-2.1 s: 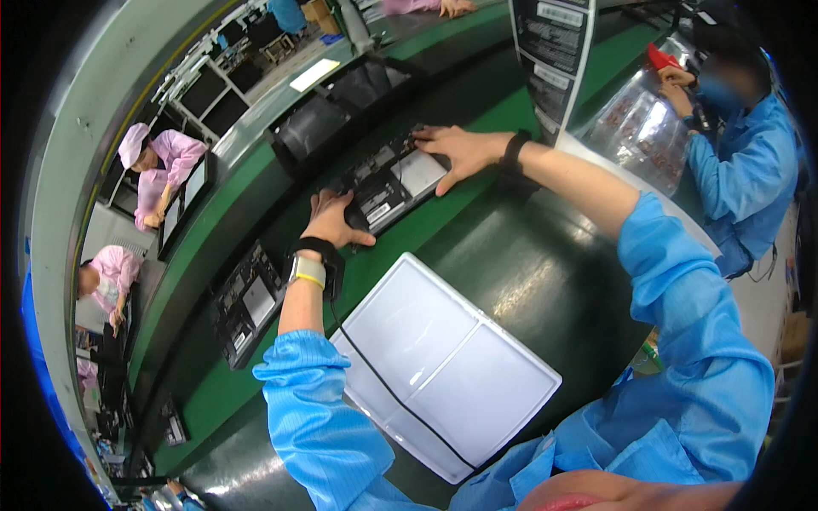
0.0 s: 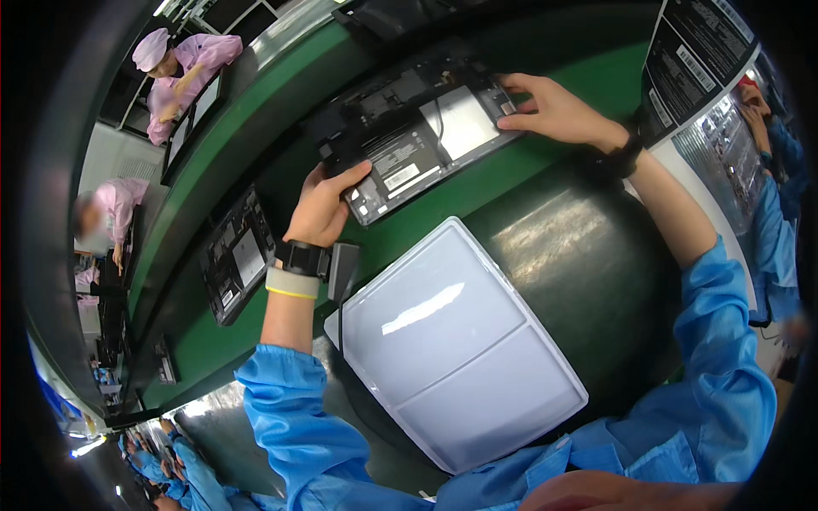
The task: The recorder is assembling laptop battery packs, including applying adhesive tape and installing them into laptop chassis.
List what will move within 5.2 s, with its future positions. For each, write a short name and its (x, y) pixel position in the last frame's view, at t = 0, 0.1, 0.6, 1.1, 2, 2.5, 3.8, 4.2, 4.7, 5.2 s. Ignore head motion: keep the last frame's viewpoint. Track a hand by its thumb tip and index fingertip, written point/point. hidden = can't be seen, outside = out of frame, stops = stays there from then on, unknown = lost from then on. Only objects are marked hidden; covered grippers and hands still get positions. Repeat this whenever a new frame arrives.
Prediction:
open black laptop chassis: (412, 134) (402, 132) (391, 125) (393, 121) (468, 134) (466, 157) hidden hidden hidden hidden
white plastic tray: (458, 345) (458, 345) (458, 345) (458, 345) (458, 345) (458, 345) (417, 282) (466, 275) stops
left hand: (365, 163)/(360, 151) (368, 166)/(357, 150) (368, 160)/(347, 143) (357, 157)/(332, 145) (426, 177)/(388, 134) (412, 174)/(359, 140) (305, 249)/(301, 242) (355, 259)/(368, 265) (350, 254)/(366, 270) (352, 253)/(367, 267)
right hand: (500, 124)/(495, 91) (497, 123)/(493, 85) (488, 130)/(482, 87) (472, 119)/(477, 89) (448, 167)/(425, 118) (445, 159)/(429, 109) (556, 297)/(534, 279) (575, 245)/(568, 241) (577, 238)/(571, 232) (578, 236)/(571, 231)

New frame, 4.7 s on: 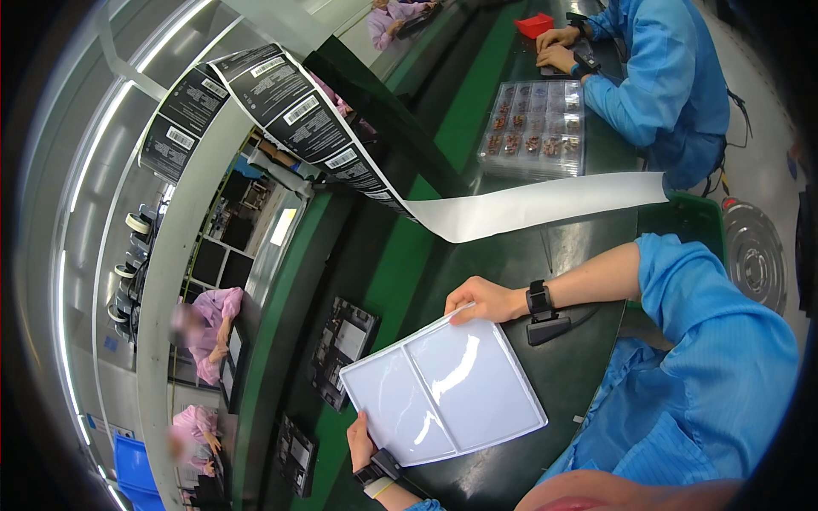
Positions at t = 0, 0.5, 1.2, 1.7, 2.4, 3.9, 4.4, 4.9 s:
white plastic tray: (441, 387) (440, 387) (441, 388) (438, 388) (421, 389) hidden (674, 509) (630, 498)
left hand: (358, 411)/(376, 417) (358, 410)/(377, 415) (357, 410)/(375, 417) (357, 408)/(374, 413) (344, 427)/(341, 416) unknown
right hand: (453, 323)/(453, 322) (452, 322)/(453, 321) (453, 322)/(453, 320) (451, 323)/(451, 321) (445, 319)/(448, 324) (460, 459)/(469, 447) (463, 471)/(474, 463) (457, 467)/(470, 461)

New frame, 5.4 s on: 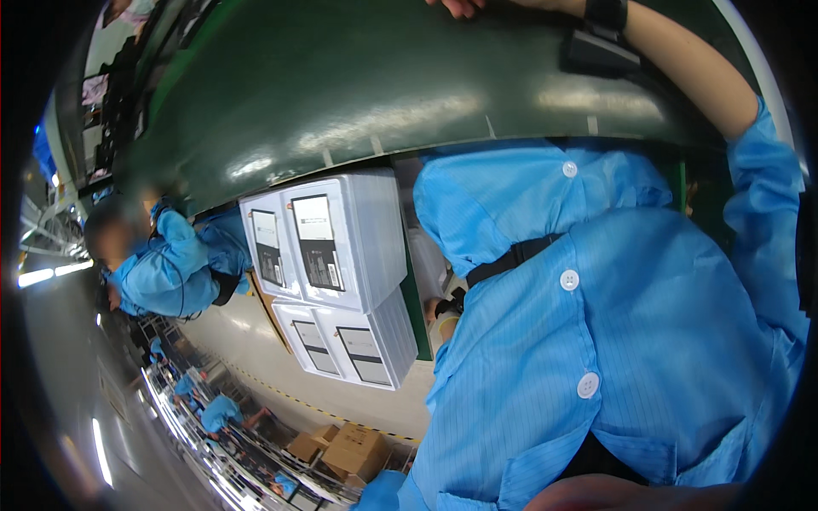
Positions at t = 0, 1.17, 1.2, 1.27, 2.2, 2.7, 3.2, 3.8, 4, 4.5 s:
white plastic tray: (297, 245) (297, 245) (297, 245) (297, 245) (309, 242) (300, 241) (295, 251) outside (566, 3) (560, 1)
black and silver battery pack: (267, 248) (267, 248) (267, 248) (267, 248) (267, 248) (264, 235) (239, 263) outside outside outside
black and silver battery pack: (317, 243) (317, 243) (317, 243) (317, 243) (317, 243) (323, 240) (310, 256) (542, 50) (599, 47) (591, 56)
left hand: (470, 311)/(466, 311) (451, 270)/(439, 271) (450, 269)/(439, 271) (448, 268)/(436, 271) (297, 288)/(302, 289) (278, 292)/(283, 291) (275, 303)/(271, 285) outside outside outside
right hand: outside/(440, 2) outside outside outside outside/(465, 11) outside/(475, 14) outside/(476, 7) outside outside outside

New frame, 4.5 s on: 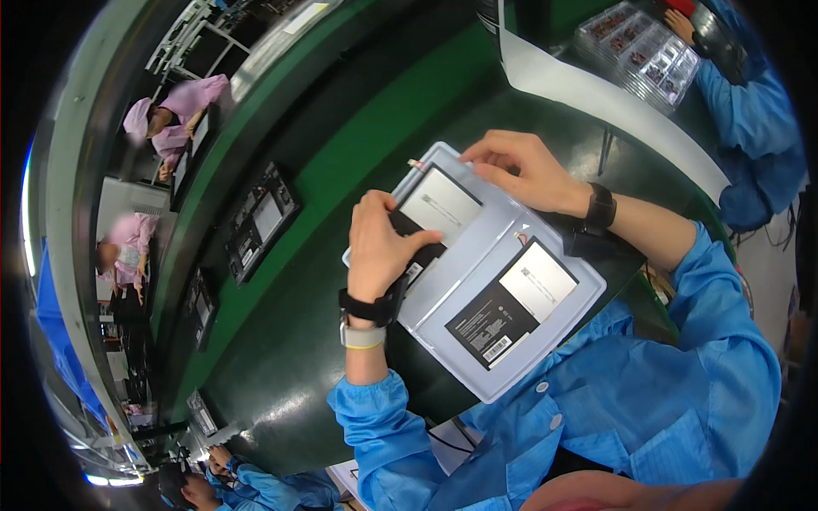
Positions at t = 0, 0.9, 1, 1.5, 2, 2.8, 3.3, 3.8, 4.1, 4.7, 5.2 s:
black and silver battery pack: (428, 224) (420, 225) (400, 210) (429, 205) (401, 215) (373, 204) (383, 207) (375, 216) (363, 208) (379, 205) (380, 203)
tan tape backing strips: hidden (458, 165) (458, 153) (450, 163) (440, 173) (448, 171) (439, 203) (495, 101) (683, 168) (668, 264) hidden
left hand: (431, 233)/(394, 210) (411, 200)/(413, 187) (388, 190)/(389, 175) (466, 210)/(404, 169) (421, 191)/(391, 167) (352, 184)/(386, 153) (370, 187)/(369, 162) (340, 197)/(396, 163) (332, 192)/(391, 162) (342, 193)/(403, 168) (341, 188)/(406, 170)
right hand: (483, 167)/(471, 163) (480, 167)/(474, 166) (484, 157)/(479, 156) (479, 200)/(477, 196) (482, 170)/(477, 168) (487, 160)/(482, 160) (478, 220)/(477, 212) (530, 95)/(518, 89) (707, 179)/(701, 170) (691, 252)/(694, 260) (526, 210)/(528, 211)

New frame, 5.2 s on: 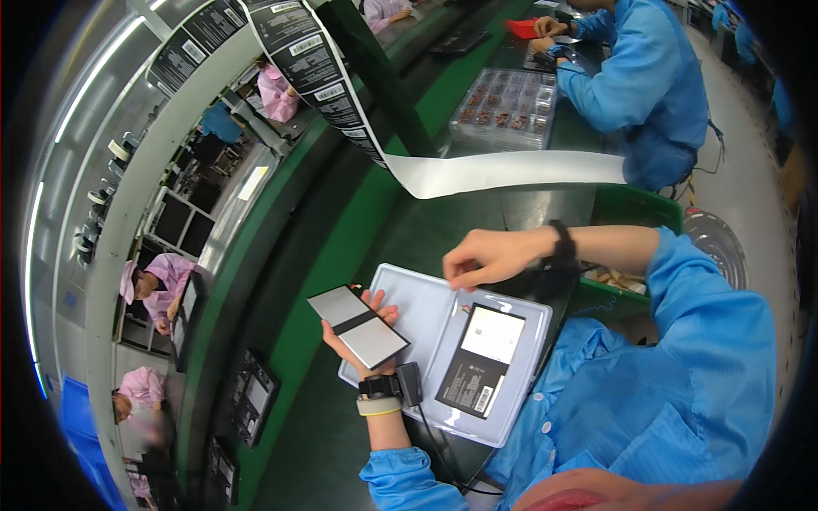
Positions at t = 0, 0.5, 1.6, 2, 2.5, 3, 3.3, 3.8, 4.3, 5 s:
black and silver battery pack: (358, 326) (359, 330) (389, 319) (408, 308) (369, 275) (377, 295) stops
left hand: (322, 319)/(367, 292) (325, 326)/(371, 296) (373, 315)/(394, 296) (390, 310)/(380, 297) (355, 314)/(370, 299) (347, 316)/(374, 306) (348, 318)/(375, 309) (350, 319)/(376, 311) (355, 317)/(377, 310) (360, 318)/(377, 311)
right hand: (457, 286)/(462, 286) (379, 270)/(390, 277) (381, 274)/(376, 279) (382, 253)/(380, 272) (387, 239)/(380, 240) (380, 251)/(386, 262) stops

